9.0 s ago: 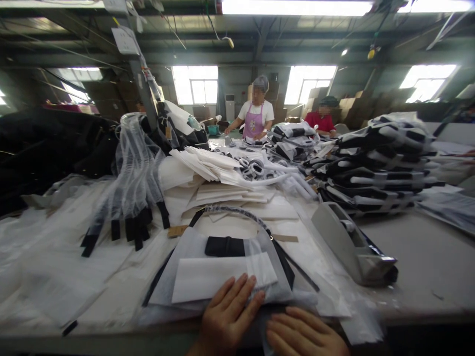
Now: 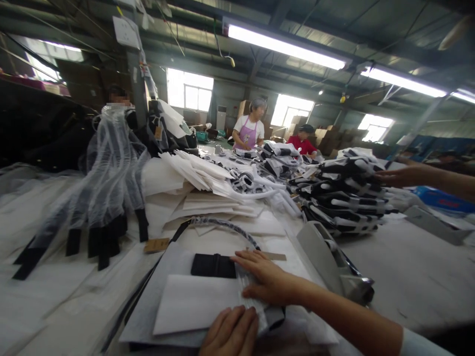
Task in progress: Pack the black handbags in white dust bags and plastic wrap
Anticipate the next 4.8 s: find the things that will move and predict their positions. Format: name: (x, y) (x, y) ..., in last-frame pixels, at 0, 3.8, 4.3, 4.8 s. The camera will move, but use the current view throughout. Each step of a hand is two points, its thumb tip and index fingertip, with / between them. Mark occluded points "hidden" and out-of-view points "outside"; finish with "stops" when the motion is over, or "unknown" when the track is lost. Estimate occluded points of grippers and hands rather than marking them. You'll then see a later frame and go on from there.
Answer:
black handbag in white wrapping: (204, 289) hidden (199, 279) (195, 276)
translucent plastic strip: (251, 292) hidden (237, 245) (233, 242)
right hand: (245, 300)/(232, 258) (282, 308)/(270, 294) (296, 277)/(289, 277) (294, 289)/(290, 293)

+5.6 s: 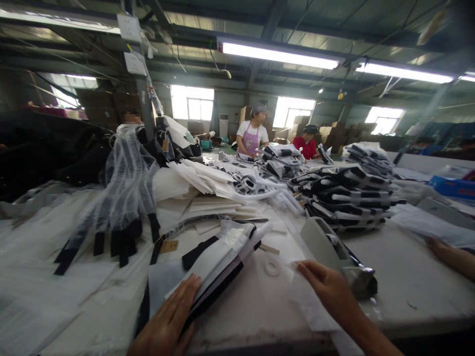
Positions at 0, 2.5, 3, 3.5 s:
black handbag in white wrapping: (202, 265) hidden hidden (192, 250)
translucent plastic strip: (236, 237) hidden hidden (215, 223)
right hand: (296, 269)/(292, 274) (215, 243)/(212, 231) (216, 258)/(209, 243) (207, 258)/(200, 254)

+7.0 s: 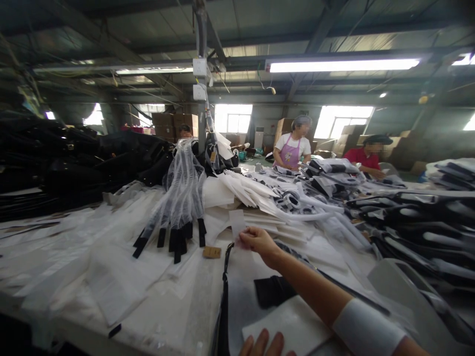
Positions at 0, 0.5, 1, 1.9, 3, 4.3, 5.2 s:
black handbag in white wrapping: hidden hidden hidden (293, 325) (291, 317) (289, 315) (287, 317)
translucent plastic strip: hidden hidden hidden (350, 313) (337, 314) (336, 320) (331, 316)
translucent plastic strip: (237, 225) (259, 286) (276, 342) (274, 330) (275, 346) outside (265, 342)
right hand: (237, 232)/(239, 238) (260, 288)/(262, 296) outside (278, 303)/(266, 296) outside unknown

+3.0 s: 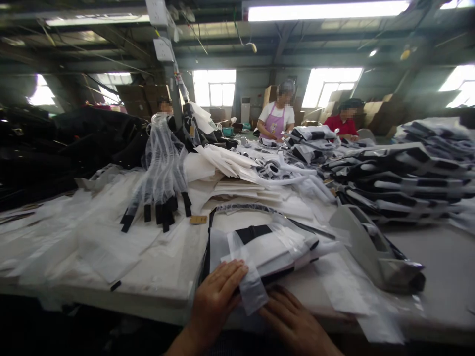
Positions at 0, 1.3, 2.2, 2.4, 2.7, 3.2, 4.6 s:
translucent plastic strip: (246, 272) (242, 280) (238, 270) (237, 267) (234, 255) (234, 251) (233, 257)
left hand: (241, 287)/(247, 269) (230, 285)/(241, 276) (230, 285)/(242, 275) (232, 287)/(242, 275) (234, 292)/(241, 272) (228, 279)/(241, 268) (226, 297)/(242, 279)

